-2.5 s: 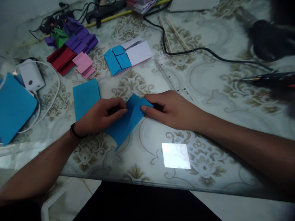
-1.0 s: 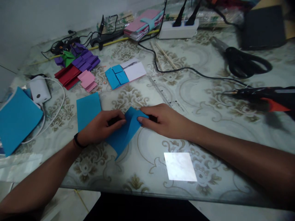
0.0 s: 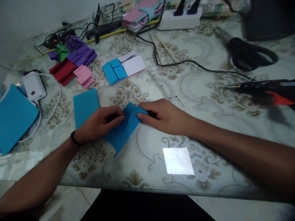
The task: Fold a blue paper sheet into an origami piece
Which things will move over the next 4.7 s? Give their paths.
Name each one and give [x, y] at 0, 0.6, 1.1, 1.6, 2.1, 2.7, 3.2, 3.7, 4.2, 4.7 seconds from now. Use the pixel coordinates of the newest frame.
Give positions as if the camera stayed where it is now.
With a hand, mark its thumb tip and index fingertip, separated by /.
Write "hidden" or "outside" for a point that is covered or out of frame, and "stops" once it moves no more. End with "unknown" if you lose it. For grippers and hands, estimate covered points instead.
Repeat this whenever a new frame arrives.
right hand: [136, 116]/[148, 120] [137, 116]/[150, 120] [137, 116]/[149, 120] [137, 117]/[151, 120] [137, 117]/[150, 120] [138, 117]/[151, 120] [139, 116]/[154, 119] stops

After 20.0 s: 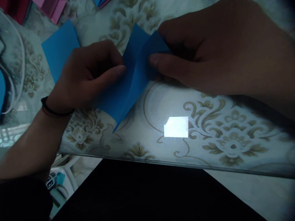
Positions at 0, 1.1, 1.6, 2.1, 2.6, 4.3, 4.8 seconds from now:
left hand: [125, 71]/[119, 73] [124, 71]/[120, 73] [125, 71]/[121, 73] [125, 65]/[123, 73] [126, 66]/[123, 73] [126, 67]/[125, 72] [125, 70]/[119, 74]
right hand: [150, 58]/[178, 64] [153, 57]/[174, 60] [147, 59]/[174, 58] [149, 59]/[170, 62] [151, 58]/[169, 62] unknown

